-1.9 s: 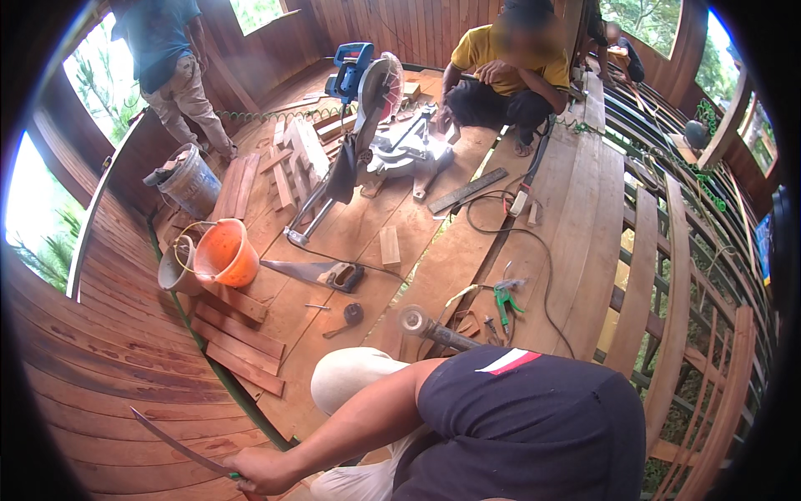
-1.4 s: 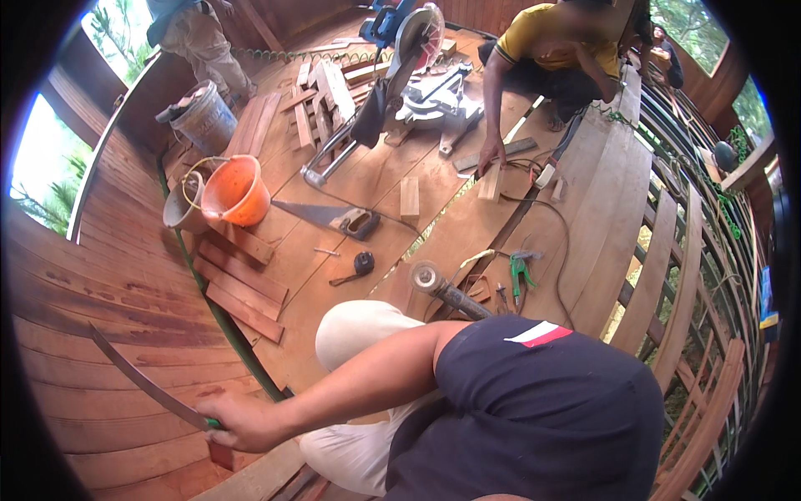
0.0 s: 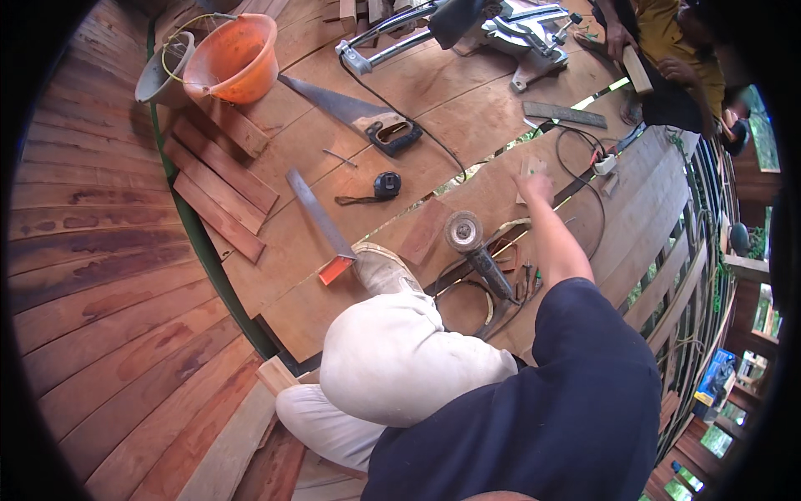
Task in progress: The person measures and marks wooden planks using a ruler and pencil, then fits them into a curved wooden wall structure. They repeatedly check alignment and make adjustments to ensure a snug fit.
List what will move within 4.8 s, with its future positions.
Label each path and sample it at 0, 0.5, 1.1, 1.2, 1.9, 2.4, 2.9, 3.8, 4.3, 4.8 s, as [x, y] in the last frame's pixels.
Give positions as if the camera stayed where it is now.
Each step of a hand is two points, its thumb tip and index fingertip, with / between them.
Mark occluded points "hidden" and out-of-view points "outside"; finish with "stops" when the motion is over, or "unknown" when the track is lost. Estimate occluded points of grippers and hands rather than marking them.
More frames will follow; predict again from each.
pale wooden block: [531, 175] [392, 186] [194, 302] [152, 423] hidden hidden hidden hidden hidden hidden
right hand: [513, 179]/[540, 174] [421, 214]/[396, 179] [235, 302]/[163, 304] [185, 381]/[118, 388] unknown

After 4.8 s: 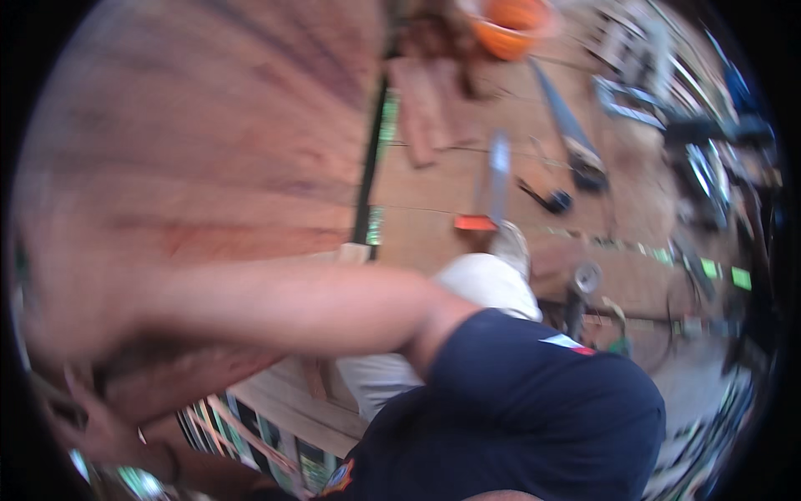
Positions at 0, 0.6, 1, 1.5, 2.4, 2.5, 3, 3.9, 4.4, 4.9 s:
pale wooden block: [95, 397] [127, 457] [144, 446] [118, 390] [121, 426] [122, 428] [116, 415] [321, 253] [438, 275] [435, 267]

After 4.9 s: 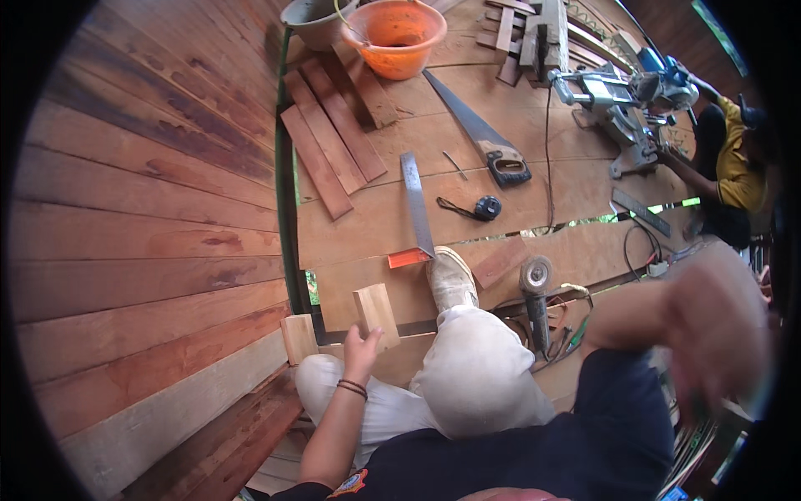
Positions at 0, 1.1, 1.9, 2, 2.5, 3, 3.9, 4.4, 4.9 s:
pale wooden block: [377, 316] [358, 308] [333, 318] [338, 313] [305, 317] [291, 368] [303, 378] [262, 390] [302, 407]
short reddish-brown plank offcut: [501, 262] [501, 262] [473, 235] [473, 245] [389, 275] [300, 385] [308, 389] [281, 394] [278, 411]
left hand: [379, 331]/[373, 330] [357, 329]/[353, 318] [327, 331]/[348, 316] [329, 321]/[348, 306] [284, 330]/[297, 306] [285, 380]/[286, 339] [301, 388]/[293, 343] [279, 397]/[272, 360] [253, 400]/[269, 357]
right hand: [718, 414]/[722, 424] [480, 338]/[478, 331] [461, 248]/[478, 223] [478, 229]/[491, 212] [395, 201]/[377, 194] [272, 322]/[260, 311] [285, 355]/[276, 333] [305, 391]/[287, 360] [283, 407]/[283, 371]

